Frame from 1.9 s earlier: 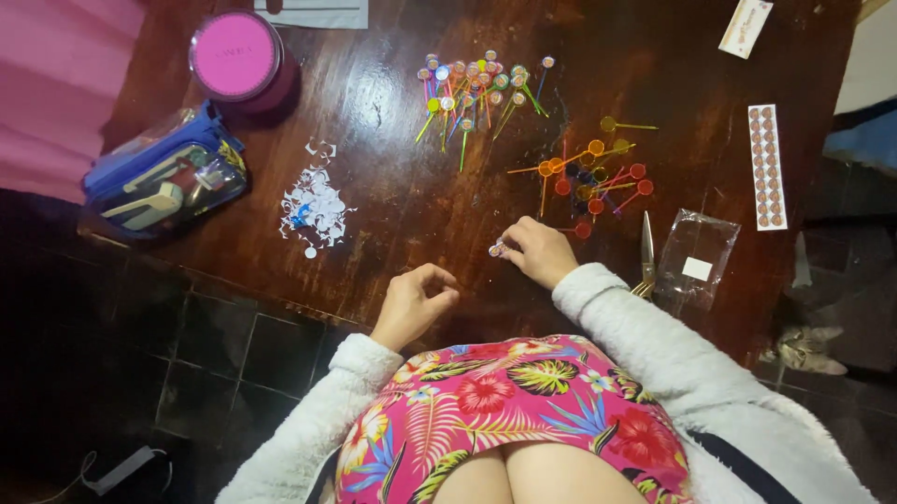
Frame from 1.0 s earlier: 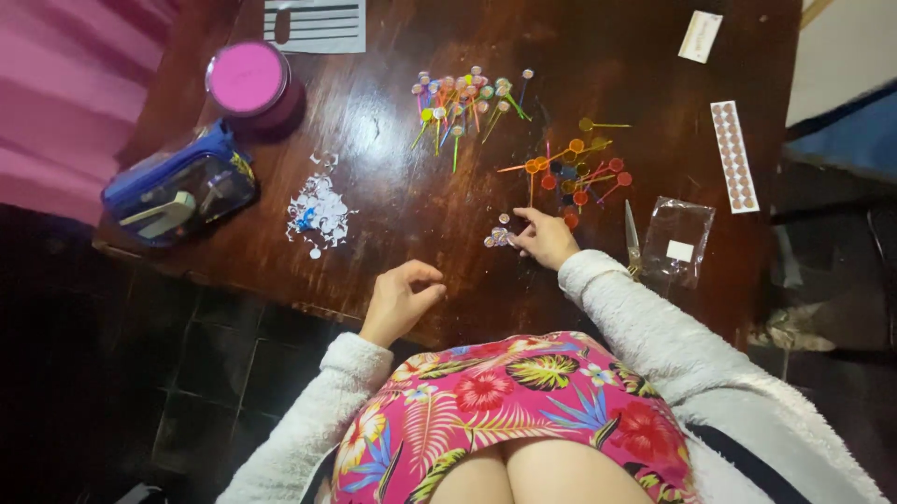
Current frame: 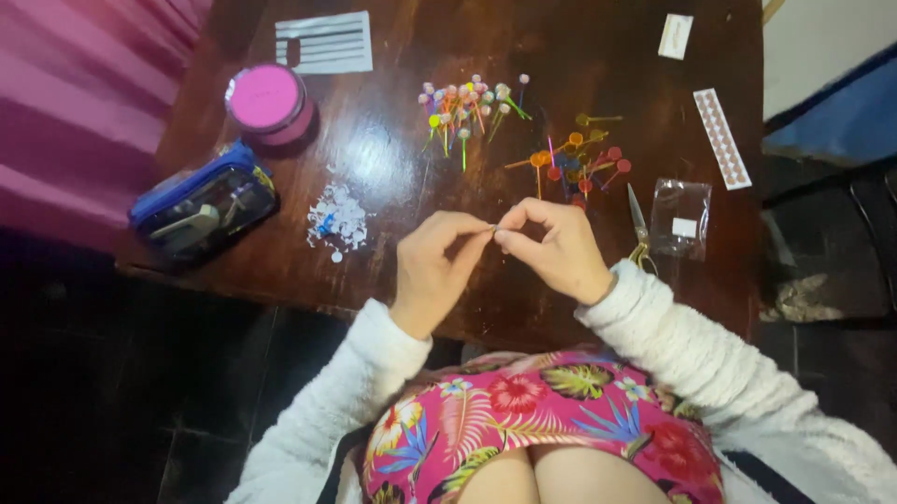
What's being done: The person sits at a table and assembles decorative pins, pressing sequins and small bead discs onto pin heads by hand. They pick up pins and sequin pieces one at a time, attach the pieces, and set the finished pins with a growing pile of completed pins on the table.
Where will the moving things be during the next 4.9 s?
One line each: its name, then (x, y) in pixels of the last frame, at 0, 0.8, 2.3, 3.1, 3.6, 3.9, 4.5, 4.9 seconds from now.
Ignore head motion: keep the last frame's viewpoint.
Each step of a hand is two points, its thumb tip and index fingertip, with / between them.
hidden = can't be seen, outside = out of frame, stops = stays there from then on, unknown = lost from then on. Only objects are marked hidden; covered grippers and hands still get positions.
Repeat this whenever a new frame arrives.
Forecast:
small round printed sticker: (495, 228) (482, 237) (487, 248) (486, 260) (482, 239) (485, 232) (482, 241) (482, 243)
left hand: (484, 240)/(479, 230) (475, 248)/(474, 232) (479, 256)/(481, 250) (476, 266)/(481, 269) (484, 255)/(482, 239) (477, 245)/(474, 236) (480, 252)/(475, 239) (479, 256)/(476, 244)
right hand: (502, 237)/(504, 236) (488, 244)/(484, 241) (496, 249)/(497, 241) (494, 259)/(490, 256) (493, 243)/(497, 234) (489, 244)/(493, 241) (488, 249)/(492, 246) (491, 245)/(493, 230)

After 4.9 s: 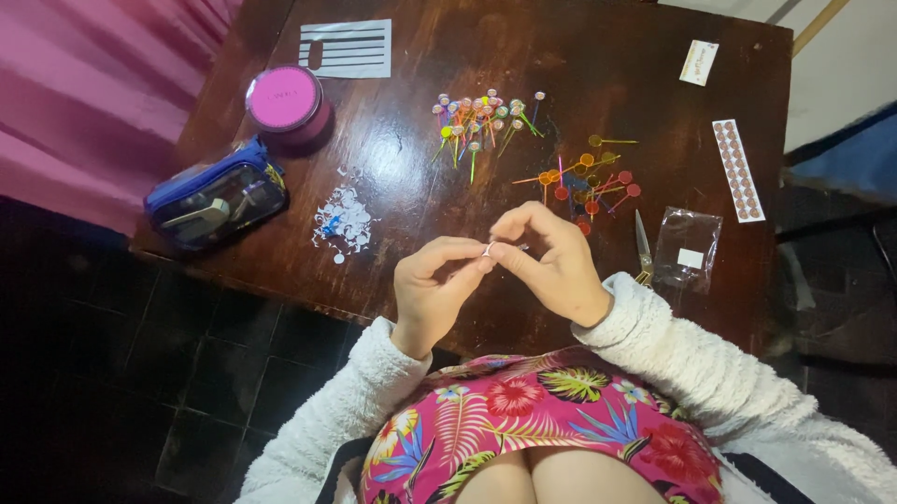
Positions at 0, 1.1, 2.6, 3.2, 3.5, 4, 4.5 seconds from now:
small round printed sticker: (488, 249) (492, 256) (490, 258) (482, 258) (460, 256) (377, 313) (403, 279)
white sticker backing paper: hidden hidden hidden (486, 261) (464, 255) (371, 214) hidden
left hand: (484, 261)/(482, 250) (486, 266)/(488, 261) (483, 263)/(483, 260) (477, 261)/(477, 263) (454, 261)/(450, 259) (367, 319)/(373, 321) (395, 283)/(403, 282)
right hand: (497, 252)/(500, 236) (505, 257)/(502, 251) (501, 261)/(500, 252) (498, 257)/(488, 254) (474, 252)/(473, 247) (375, 215)/(371, 210) (405, 274)/(397, 267)

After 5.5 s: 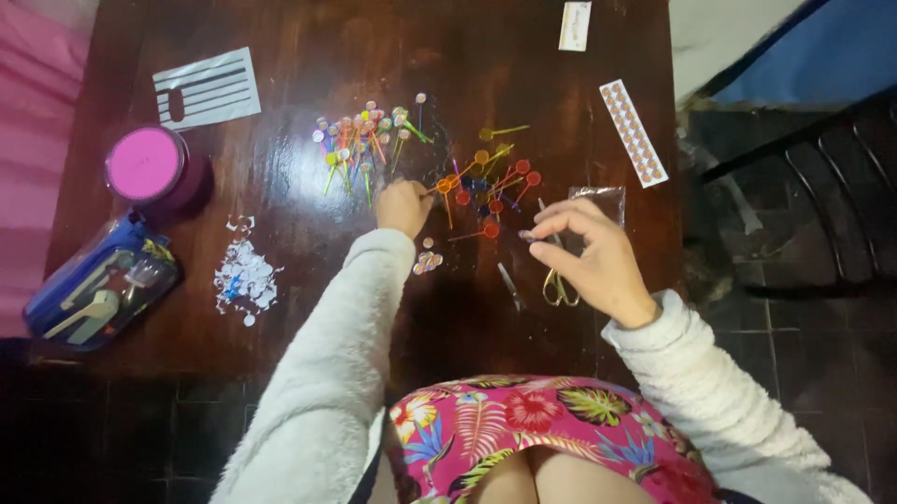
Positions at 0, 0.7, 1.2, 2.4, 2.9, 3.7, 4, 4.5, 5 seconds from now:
small round printed sticker: (526, 235) (483, 233) (361, 331) (338, 364) (331, 374) (350, 355) (345, 274) (340, 210) (369, 182)
orange round-headed plastic pin: (443, 188) (436, 216) (374, 316) (360, 341) (355, 346) (351, 358) (363, 353) (341, 213) (369, 184)
small round printed sticker: (428, 242) (428, 242) (428, 242) (428, 242) (428, 242) (428, 242) (428, 242) (428, 242) (428, 263)
left hand: (431, 197)/(425, 194) (434, 238)/(432, 223) (381, 342)/(386, 319) (376, 364)/(375, 342) (374, 371)/(373, 346) (372, 368)/(371, 348) (376, 369)/(379, 355) (347, 223)/(340, 219) (357, 231)/(353, 227)
right hand: (536, 252)/(537, 235) (496, 232)/(498, 228) (381, 315)/(385, 312) (362, 348)/(373, 339) (358, 356)/(368, 350) (365, 358)/(360, 345) (362, 348)/(372, 338) (464, 298)/(467, 284) (442, 274)/(432, 266)

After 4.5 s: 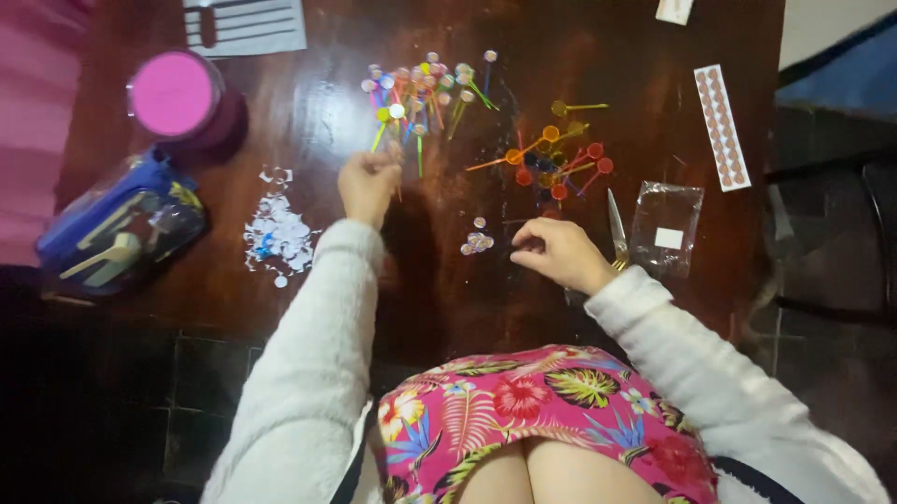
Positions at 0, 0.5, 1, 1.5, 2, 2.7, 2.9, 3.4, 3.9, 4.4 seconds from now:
small round printed sticker: (394, 154) (424, 128) hidden hidden hidden hidden hidden hidden hidden hidden
orange round-headed plastic pin: (394, 157) (424, 130) hidden hidden hidden hidden hidden hidden hidden hidden
small round printed sticker: (479, 221) (481, 218) (466, 221) (444, 226) (467, 276) (475, 301) (474, 308) (466, 315) stops
left hand: (397, 169)/(390, 164) (407, 179)/(402, 174) (387, 282)/(380, 272) (443, 254)/(435, 228) (461, 269)/(455, 257) (468, 298)/(467, 282) (467, 303)/(465, 290) (460, 310)/(461, 295) (458, 307)/(458, 297) (463, 302)/(466, 288)
right hand: (515, 257)/(519, 243) (489, 231)/(480, 222) (512, 221)/(514, 206) (471, 214)/(470, 199) (488, 267)/(486, 251) (483, 287)/(483, 279) (481, 295)/(483, 287) (477, 302)/(481, 297) (474, 301)/(482, 292) (482, 297)/(482, 284)

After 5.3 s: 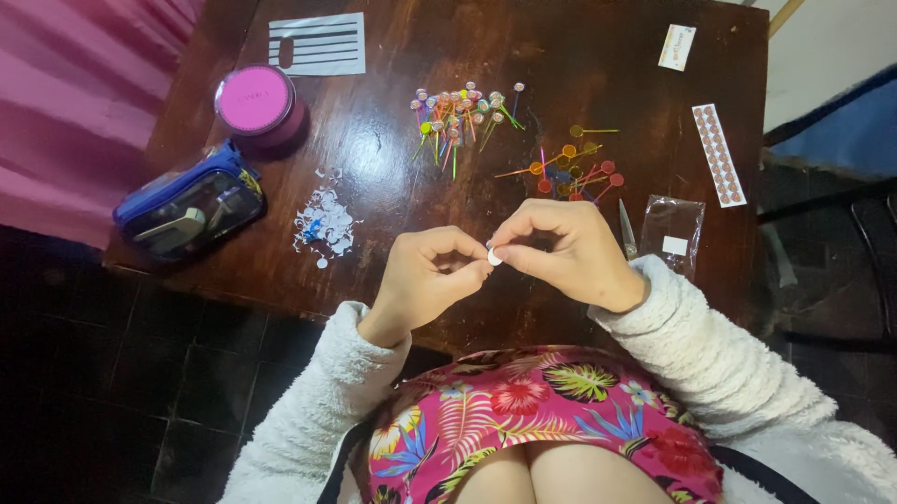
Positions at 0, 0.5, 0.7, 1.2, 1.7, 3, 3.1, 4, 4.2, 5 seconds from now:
small round printed sticker: (493, 256) (494, 269) (494, 269) (492, 272) (489, 272) (323, 299) (311, 299) (606, 227) (647, 223) (645, 218)
orange round-headed plastic pin: (568, 150) (568, 150) (568, 150) (568, 150) (568, 150) (568, 150) (568, 150) (568, 150) (568, 150) (577, 165)
white sticker backing paper: hidden hidden hidden hidden (492, 274) (342, 230) hidden hidden hidden hidden
left hand: (484, 268)/(485, 262) (485, 278)/(487, 274) (485, 277)/(487, 274) (483, 281)/(491, 279) (480, 281)/(488, 278) (320, 305)/(337, 307) (312, 306)/(351, 315) (561, 251)/(558, 264) (538, 182)/(533, 178) (552, 178)/(547, 176)
right hand: (505, 254)/(500, 244) (500, 268)/(494, 261) (501, 268)/(496, 261) (500, 272)/(495, 265) (498, 271)/(494, 266) (342, 231)/(345, 225) (336, 240)/(339, 234) (614, 237)/(611, 237) (658, 233)/(659, 231) (655, 232)/(658, 227)

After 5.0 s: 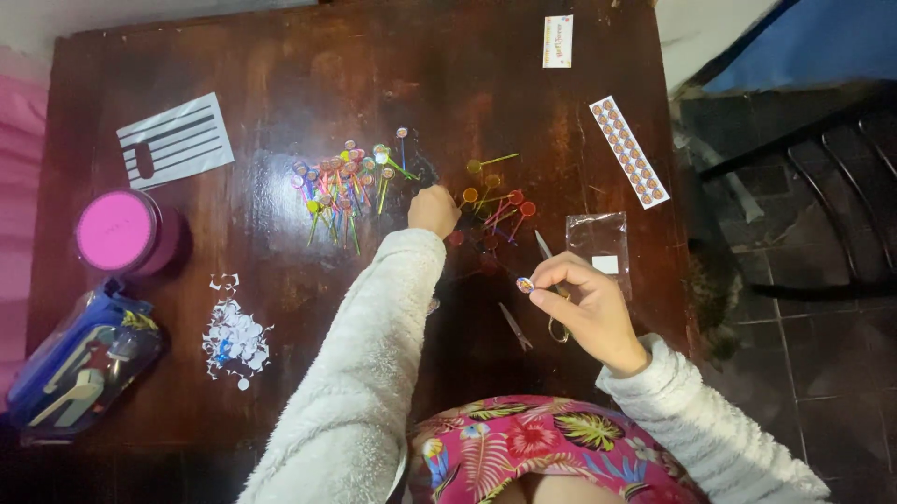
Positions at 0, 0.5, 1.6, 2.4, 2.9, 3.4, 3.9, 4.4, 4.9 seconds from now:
small round printed sticker: (524, 284) (494, 268) (325, 375) (323, 375) (322, 377) (324, 368) (333, 368) (351, 292) (335, 201)
orange round-headed plastic pin: (471, 195) (430, 216) (322, 379) (317, 384) (316, 386) (300, 403) (311, 402) (339, 309) (333, 205)
left hand: (454, 208)/(448, 206) (424, 244)/(428, 228) (354, 395)/(344, 362) (353, 399)/(341, 367) (351, 402)/(341, 372) (347, 403)/(337, 370) (348, 403)/(341, 380) (350, 333)/(346, 311) (332, 211)/(323, 205)
right hand: (537, 298)/(538, 293) (508, 278)/(509, 276) (338, 376)/(345, 373) (340, 377)/(347, 371) (335, 377)/(345, 374) (332, 381)/(353, 363) (328, 389)/(333, 370) (397, 323)/(403, 305) (496, 353)/(499, 348)

